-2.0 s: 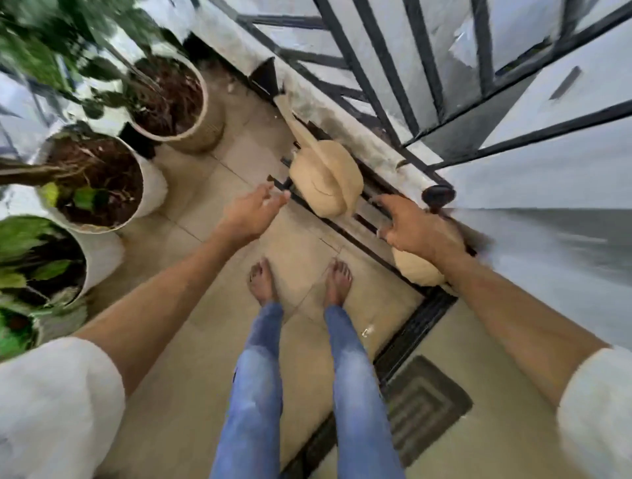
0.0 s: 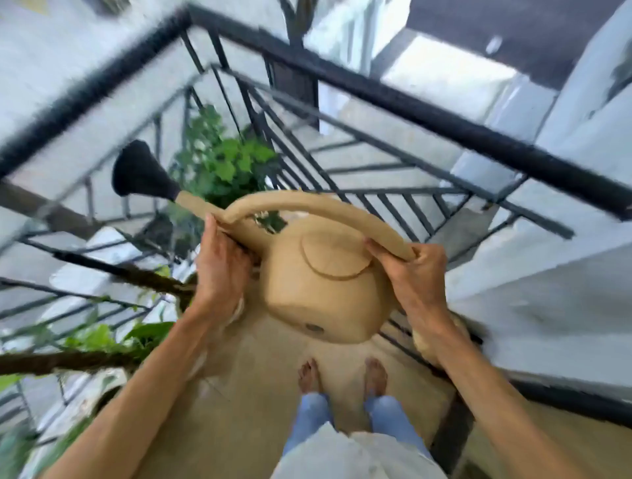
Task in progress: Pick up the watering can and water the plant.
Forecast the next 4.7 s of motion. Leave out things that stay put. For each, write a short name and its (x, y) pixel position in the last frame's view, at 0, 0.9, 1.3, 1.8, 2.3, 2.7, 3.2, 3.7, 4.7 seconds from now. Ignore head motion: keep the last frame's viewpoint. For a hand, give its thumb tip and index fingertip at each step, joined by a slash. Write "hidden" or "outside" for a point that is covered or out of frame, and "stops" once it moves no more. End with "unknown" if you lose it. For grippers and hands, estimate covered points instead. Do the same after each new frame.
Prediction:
tan watering can with black sprinkler head: (324, 269) outside hidden hidden hidden hidden hidden hidden hidden
right hand: (360, 240)/(393, 278) outside unknown

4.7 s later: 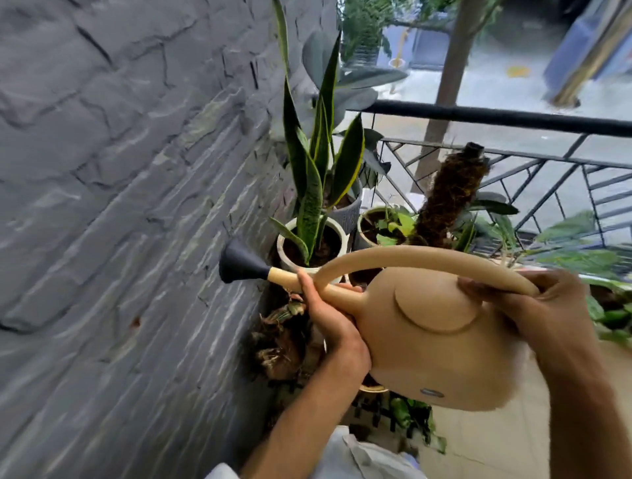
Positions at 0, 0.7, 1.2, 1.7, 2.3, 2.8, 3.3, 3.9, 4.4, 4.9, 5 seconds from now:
tan watering can with black sprinkler head: (433, 326) (421, 331) (418, 324) (432, 319) (442, 317) (446, 315) (428, 292) (405, 283) (399, 269) (392, 267) (393, 266)
left hand: (307, 271)/(348, 288) (297, 282)/(340, 297) (296, 280)/(342, 292) (306, 276)/(350, 288) (310, 278)/(354, 287) (312, 273)/(347, 284) (309, 237)/(341, 252) (311, 240)/(336, 251) (306, 233)/(332, 243) (303, 229)/(326, 239) (304, 229)/(326, 239)
right hand: (463, 287)/(476, 285) (437, 285)/(456, 280) (433, 277)/(450, 278) (451, 271)/(469, 270) (456, 267)/(471, 260) (468, 269)/(481, 275) (459, 249)/(475, 257) (430, 239)/(441, 227) (417, 223)/(437, 225) (407, 224)/(421, 226) (408, 227)/(418, 218)

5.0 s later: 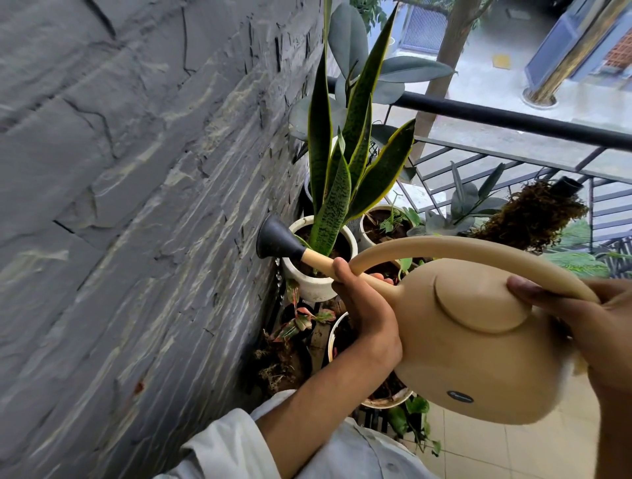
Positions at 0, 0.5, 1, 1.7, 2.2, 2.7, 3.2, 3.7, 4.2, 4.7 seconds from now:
tan watering can with black sprinkler head: (474, 328) (480, 330) (483, 326) (443, 295) (430, 282) (431, 284) (436, 293) (472, 299) outside outside
left hand: (343, 259)/(370, 272) (348, 258)/(374, 271) (353, 250)/(376, 262) (342, 205)/(372, 225) (336, 197)/(366, 216) (339, 200)/(369, 220) (345, 196)/(374, 221) (386, 169)/(405, 201) (505, 271)/(504, 274) outside/(542, 368)
right hand: (506, 288)/(522, 280) (517, 286)/(540, 289) (531, 277)/(537, 271) (476, 239)/(489, 269) (461, 225)/(471, 249) (461, 229)/(473, 255) (472, 247)/(483, 280) (559, 283)/(541, 295) outside outside

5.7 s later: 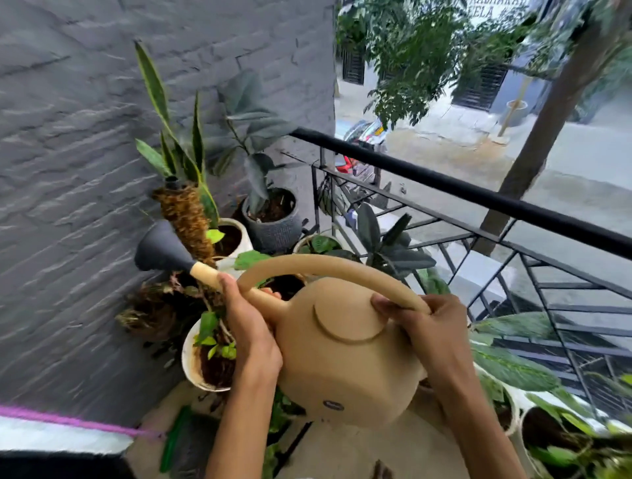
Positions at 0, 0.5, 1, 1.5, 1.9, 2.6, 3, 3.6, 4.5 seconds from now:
tan watering can with black sprinkler head: (344, 340) (406, 271) (375, 196) (351, 173) (346, 170) (344, 171) (347, 165) (382, 176) (393, 183)
left hand: (229, 268)/(261, 272) (304, 222)/(334, 237) (308, 174)/(330, 182) (294, 167)/(315, 173) (291, 164)/(310, 171) (286, 154)/(306, 165) (287, 145)/(303, 158) (316, 168)/(336, 177) (329, 174)/(349, 182)
right hand: (378, 297)/(397, 322) (426, 235)/(440, 253) (379, 161)/(391, 172) (345, 138)/(356, 149) (341, 133)/(352, 141) (345, 141)/(360, 147) (357, 144)/(369, 148) (387, 150)/(400, 160) (396, 153)/(406, 161)

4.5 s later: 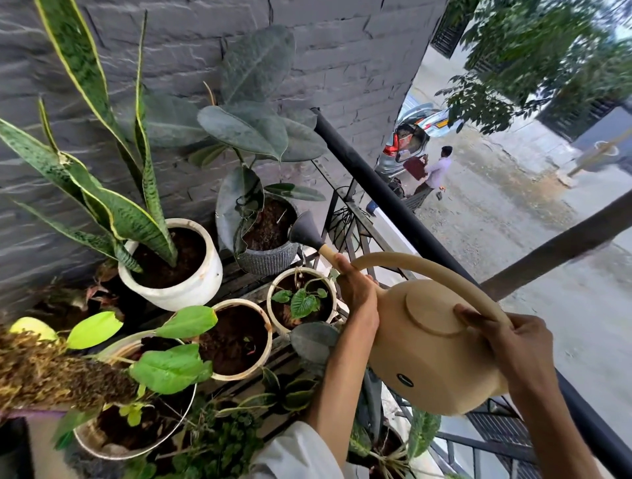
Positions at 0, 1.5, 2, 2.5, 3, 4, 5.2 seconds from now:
tan watering can with black sprinkler head: (431, 336) (445, 353) (445, 340) (410, 335) (377, 337) (362, 359) outside
left hand: (341, 255)/(367, 270) (347, 261)/(378, 279) (347, 243)/(369, 255) (293, 269)/(320, 268) (260, 286)/(297, 283) (247, 319)/(282, 316) (182, 434)/(239, 428)
right hand: (460, 306)/(471, 327) (475, 329)/(492, 352) (483, 333)/(520, 376) (438, 321)/(458, 346) (395, 314)/(403, 319) (365, 333)/(385, 343) outside

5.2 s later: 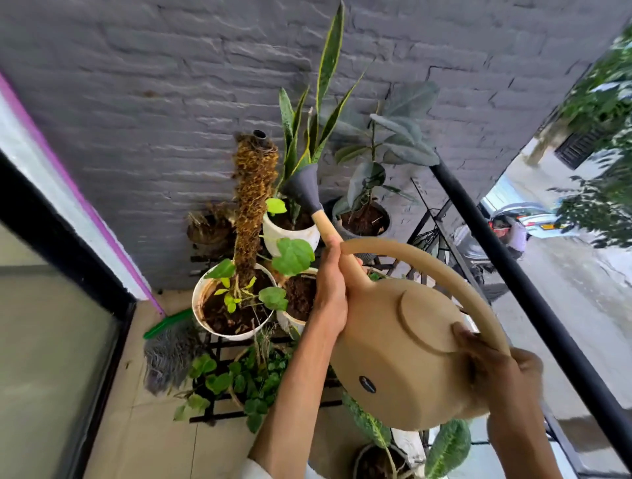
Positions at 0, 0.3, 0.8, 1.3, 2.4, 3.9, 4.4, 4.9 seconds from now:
tan watering can with black sprinkler head: (403, 342) (374, 335) (271, 295) (228, 302) (218, 304) (276, 349) (285, 355) (297, 389)
left hand: (334, 236)/(357, 255) (294, 233)/(320, 243) (216, 210)/(248, 220) (210, 234)/(223, 246) (215, 230)/(234, 247) (218, 251)/(250, 266) (205, 268)/(242, 279) (211, 317)/(238, 324)
right hand: (452, 330)/(473, 365) (416, 323)/(446, 367) (296, 284)/(333, 330) (234, 267)/(238, 291) (226, 269)/(225, 290) (301, 342)/(313, 376) (311, 343)/(329, 368) (308, 363)/(324, 378)

